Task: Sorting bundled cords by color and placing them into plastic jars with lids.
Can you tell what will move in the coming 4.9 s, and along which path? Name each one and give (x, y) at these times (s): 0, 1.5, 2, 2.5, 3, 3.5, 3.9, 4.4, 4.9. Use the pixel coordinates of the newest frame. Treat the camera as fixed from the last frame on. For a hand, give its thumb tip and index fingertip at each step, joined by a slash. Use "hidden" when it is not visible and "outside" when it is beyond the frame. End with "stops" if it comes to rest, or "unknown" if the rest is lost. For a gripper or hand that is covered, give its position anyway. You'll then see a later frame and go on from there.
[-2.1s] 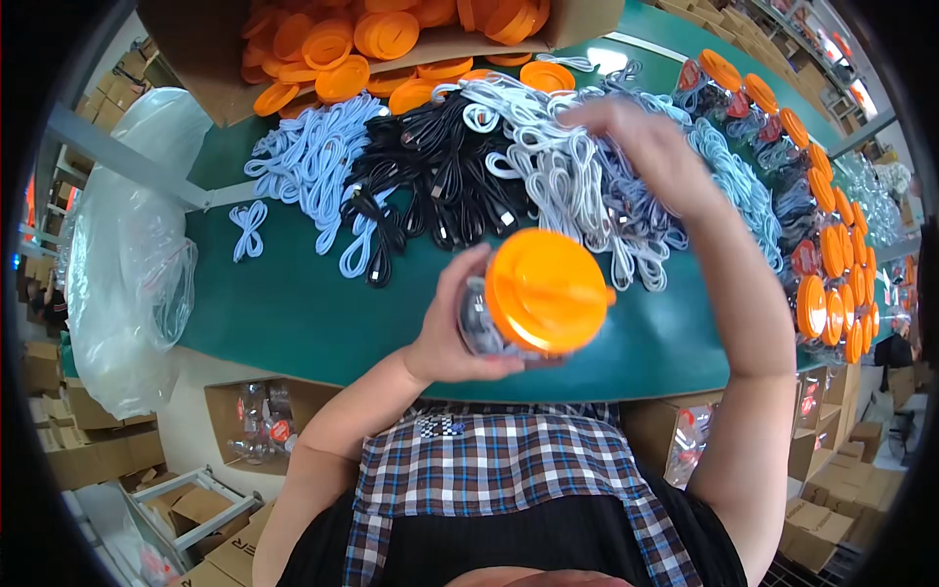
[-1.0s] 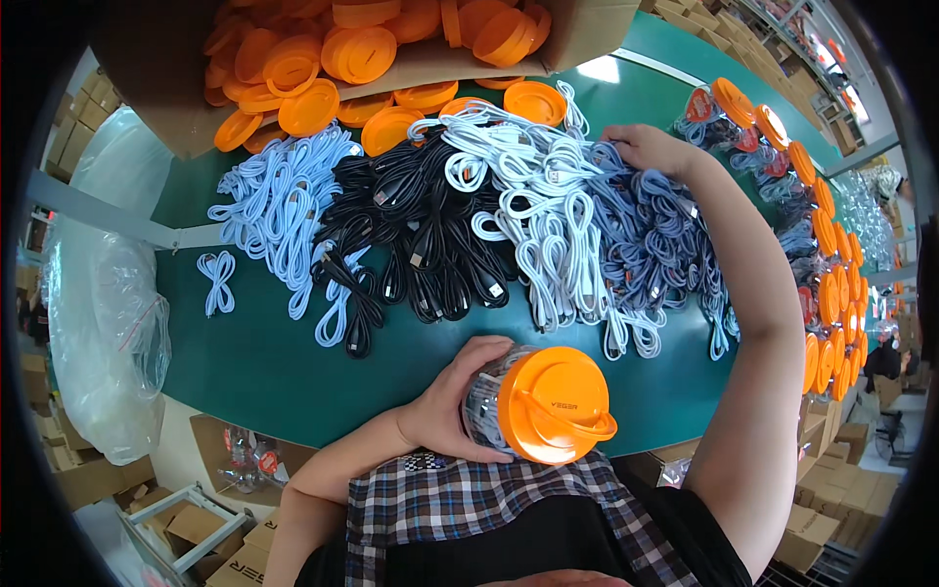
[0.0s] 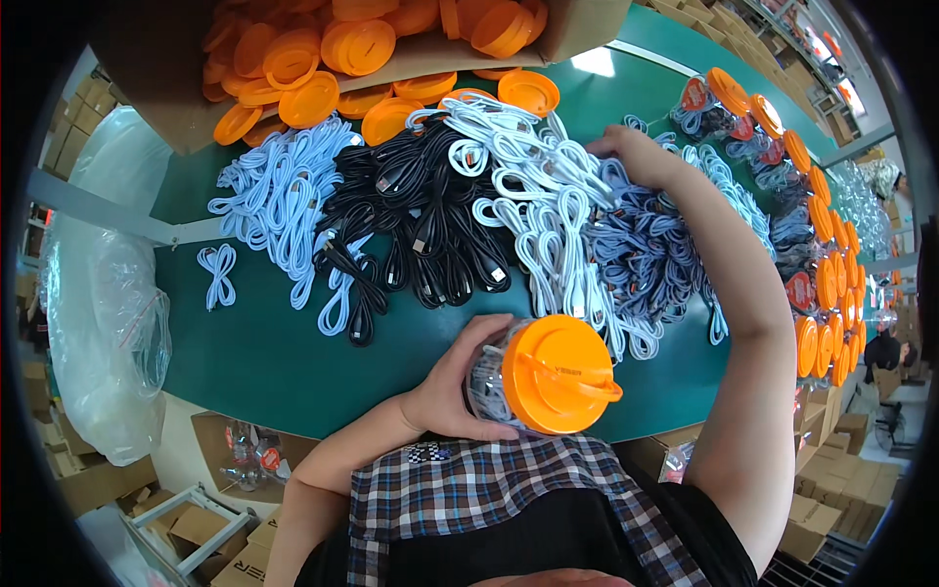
cord-filled clear jar with orange lid: (541, 376) (685, 73) stops
light blue bundled cords: (219, 276) (219, 276) (219, 276) (219, 276) (219, 276) (231, 254) (232, 262) (238, 282) (350, 383)
left hand: (511, 436)/(510, 320) (511, 391)/(522, 323) (522, 386)/(536, 334) (526, 382)/(540, 338) (505, 363)/(503, 331) (218, 278)/(217, 265) (219, 271)/(224, 258) (257, 305)/(255, 290) (374, 404)/(361, 364)
right hand: (614, 164)/(587, 150) (621, 40)/(631, 32) (590, 49)/(595, 37) (609, 65)/(613, 54) (682, 56)/(687, 46) (556, 298)/(525, 291) (489, 368)/(460, 360) (342, 305)/(303, 297) (350, 404)/(311, 384)

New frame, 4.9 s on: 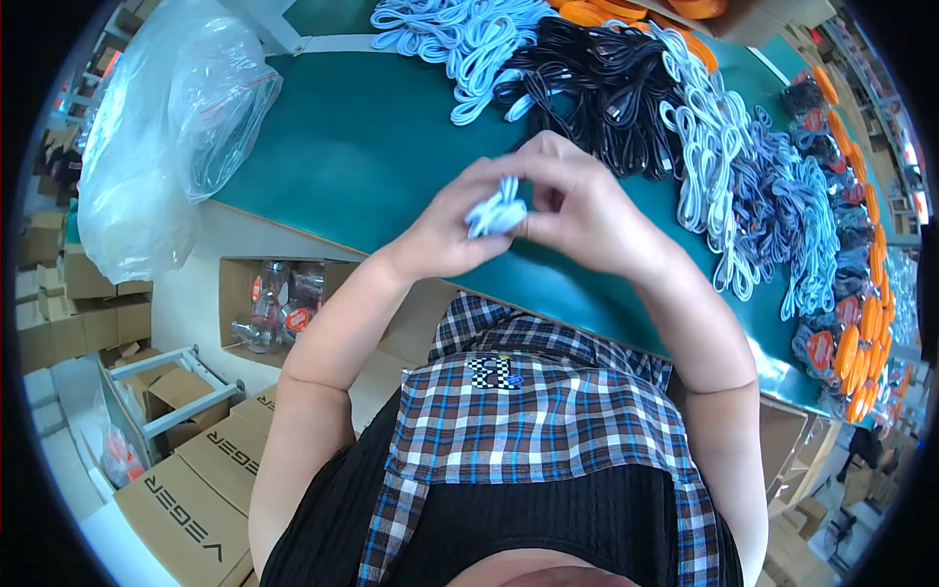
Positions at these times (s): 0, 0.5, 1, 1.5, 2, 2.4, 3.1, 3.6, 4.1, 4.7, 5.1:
light blue bundled cords: (496, 211) (516, 238) (421, 153) (414, 159) (414, 158) (472, 164) (529, 225) (525, 202) (544, 212) stops
black bundled cords: hidden hidden (526, 130) (493, 179) (524, 70) (578, 135) (573, 191) (561, 206) (576, 210) stops
white bundled cords: hidden hidden hidden hidden hidden hidden hidden hidden hidden (694, 126) (717, 128)
left hand: (517, 241)/(525, 192) (526, 253)/(540, 232) (453, 142)/(449, 137) (432, 139)/(432, 134) (428, 139)/(429, 134) (494, 160)/(502, 150) (558, 235)/(564, 201) (576, 216)/(572, 204) (588, 240)/(584, 224) stops
right hand: (518, 216)/(486, 178) (547, 283)/(526, 267) (553, 115)/(554, 87) (507, 159)/(496, 135) (516, 93)/(542, 86) (555, 172)/(554, 146) (584, 238)/(598, 208) (711, 143)/(738, 126) (698, 114)/(699, 88) (689, 119)/(685, 105) (727, 111)/(725, 100)

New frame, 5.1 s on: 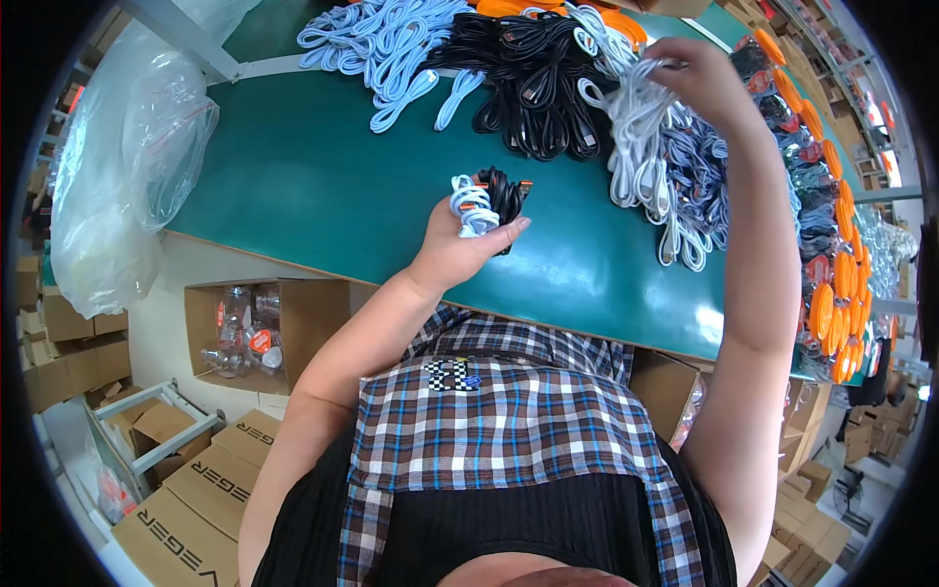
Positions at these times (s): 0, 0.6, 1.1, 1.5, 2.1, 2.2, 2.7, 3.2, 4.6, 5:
light blue bundled cords: (472, 205) (487, 187) (447, 192) (485, 192) (474, 198) (476, 197) (478, 198) (473, 196) (480, 192) (474, 176)
black bundled cords: (503, 197) (554, 180) (500, 163) (529, 181) (522, 185) (524, 184) (529, 186) (522, 184) (528, 179) (533, 177)
white bundled cords: (641, 97) (531, 212) (489, 200) (514, 203) (504, 210) (505, 209) (509, 213) (503, 211) (512, 208) (512, 208)
gray-blue bundled cords: hidden hidden hidden hidden (726, 151) (747, 147) (690, 157) (784, 175) (767, 183) (762, 198)
left hand: (515, 229)/(506, 207) (516, 206)/(551, 190) (519, 224)/(508, 176) (521, 223)/(512, 169) (520, 222)/(502, 168) (520, 222)/(503, 167) (525, 227)/(503, 175) (522, 224)/(504, 172) (527, 220)/(510, 176) (538, 217)/(528, 174)
right hand: (649, 78)/(647, 67) (556, 260)/(554, 249) (652, 232)/(652, 211) (728, 148)/(721, 127) (743, 158)/(737, 143) (755, 147)/(752, 132) (694, 146)/(688, 141) (794, 171)/(795, 145) (775, 168)/(768, 147) (772, 188)/(760, 160)

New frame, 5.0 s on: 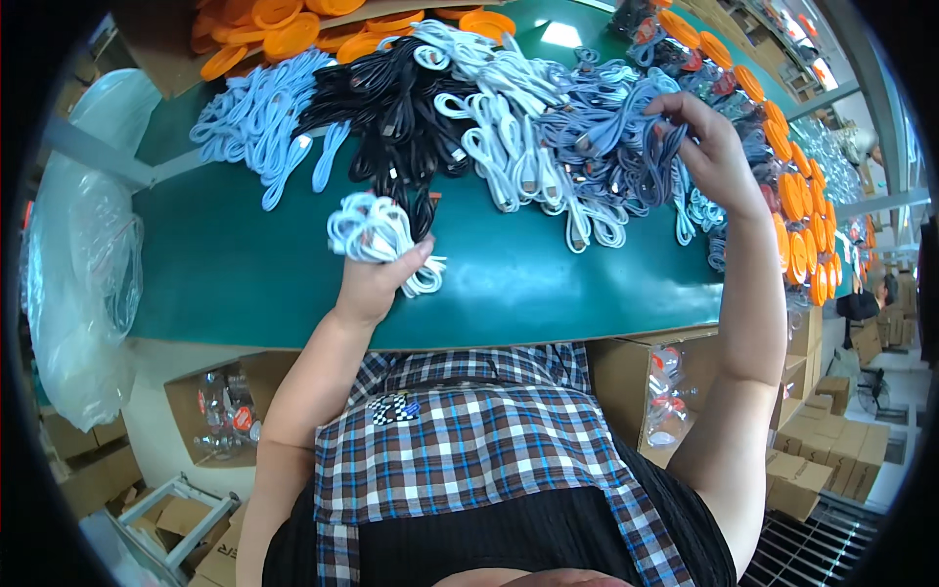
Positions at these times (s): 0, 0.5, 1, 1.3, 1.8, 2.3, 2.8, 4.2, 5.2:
light blue bundled cords: (355, 227) (386, 227) (339, 236) (352, 232) (386, 230) (355, 244) (348, 269) (362, 216) (361, 215)
black bundled cords: (411, 210) (443, 205) (387, 216) (408, 214) (403, 222) (399, 231) (394, 241) (389, 190) (394, 194)
white bundled cords: (399, 247) (427, 247) (383, 256) (397, 256) (426, 259) (391, 267) (386, 290) (395, 244) (398, 244)
gray-blue bundled cords: (662, 150) (500, 241) (542, 207) (523, 229) (474, 261) (432, 257) (437, 291) (428, 224) (432, 225)
pale teal bundled cords: hidden hidden hidden hidden hidden hidden hidden (699, 149) (686, 134)
left hand: (424, 248)/(408, 208) (441, 244)/(459, 213) (410, 255)/(405, 208) (426, 264)/(419, 221) (465, 272)/(472, 231) (409, 264)/(429, 220) (425, 322)/(432, 251) (428, 245)/(437, 210) (431, 249)/(439, 211)
right hand: (671, 135)/(647, 111) (513, 277)/(488, 277) (571, 186)/(565, 159) (540, 184)/(533, 174) (458, 223)/(453, 212) (487, 242)/(464, 230) (460, 331)/(445, 280) (685, 150)/(690, 146) (673, 140)/(676, 141)

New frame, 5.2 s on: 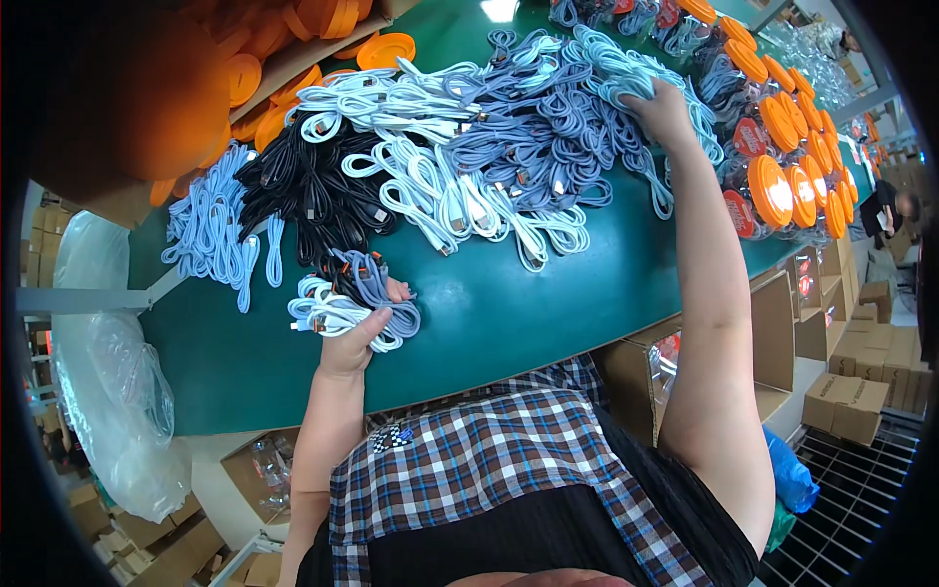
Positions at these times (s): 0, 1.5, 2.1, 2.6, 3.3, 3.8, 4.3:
light blue bundled cords: (311, 305) (364, 294) (314, 322) (317, 344) (322, 371) (251, 358) (238, 321)
black bundled cords: (335, 274) hidden hidden hidden (296, 332) (256, 321) hidden
white bundled cords: (354, 320) (405, 316) (384, 376) (362, 370) (335, 363) (271, 356) hidden
gray-blue bundled cords: (380, 291) (444, 310) hidden hidden (328, 311) (277, 305) hidden
pale teal bundled cords: (640, 88) (495, 189) (402, 382) (281, 326) (344, 346) (306, 345) (284, 323)
left hand: (386, 314)/(383, 274) (407, 311)/(440, 282) (369, 346)/(370, 286) (305, 334)/(278, 358) (356, 367)/(315, 311) (308, 334)/(305, 316) (292, 311)/(280, 287)
right hand: (626, 100)/(632, 99) (478, 198)/(459, 174) (381, 377)/(335, 376) (323, 398)/(274, 377) outside (710, 196)/(700, 193) (653, 391)/(673, 337)

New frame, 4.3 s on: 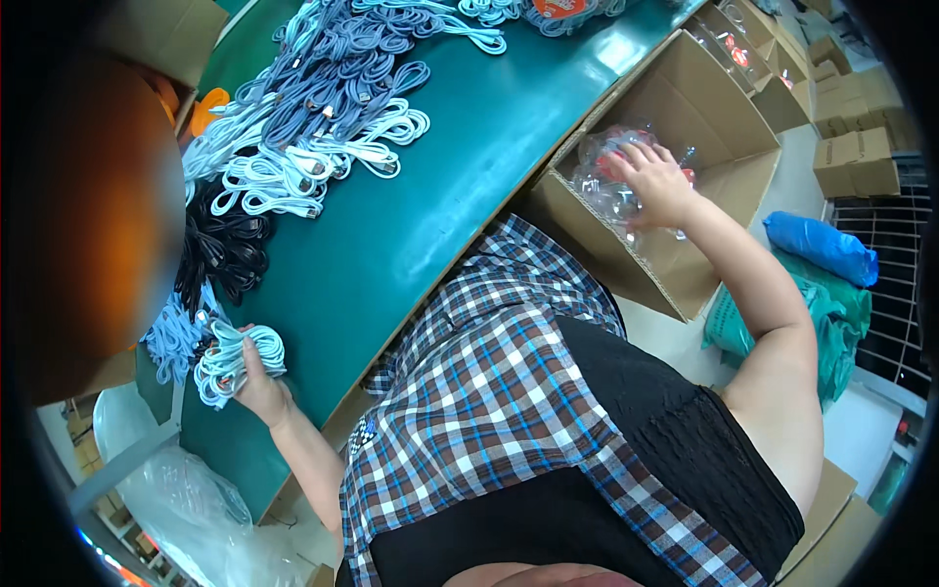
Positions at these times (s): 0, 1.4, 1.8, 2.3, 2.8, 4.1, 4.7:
light blue bundled cords: (214, 376) (249, 313) (233, 272) (264, 268) (264, 268) (264, 268) hidden
black bundled cords: hidden (192, 282) (202, 276) (217, 267) (217, 267) (217, 267) hidden
pale teal bundled cords: (249, 355) (266, 272) hidden hidden hidden hidden hidden
clear plastic jar with red label: (616, 166) hidden (292, 287) (263, 269) (268, 282) (266, 304) (277, 313)
orange plastic lid: (210, 110) (210, 110) (210, 110) (210, 110) (210, 110) (243, 56) (220, 329)
left hand: (248, 342)/(231, 330) (279, 299)/(210, 269) (290, 272)/(224, 220) (308, 286)/(226, 250) (314, 300)/(234, 263) (319, 350)/(222, 292) (328, 338)/(236, 275)
right hand: (632, 221)/(612, 156) (300, 241)/(329, 269) (248, 321)/(185, 301) (248, 298)/(195, 275) (277, 297)/(219, 296) (246, 44)/(256, 32) (267, 338)/(231, 355)

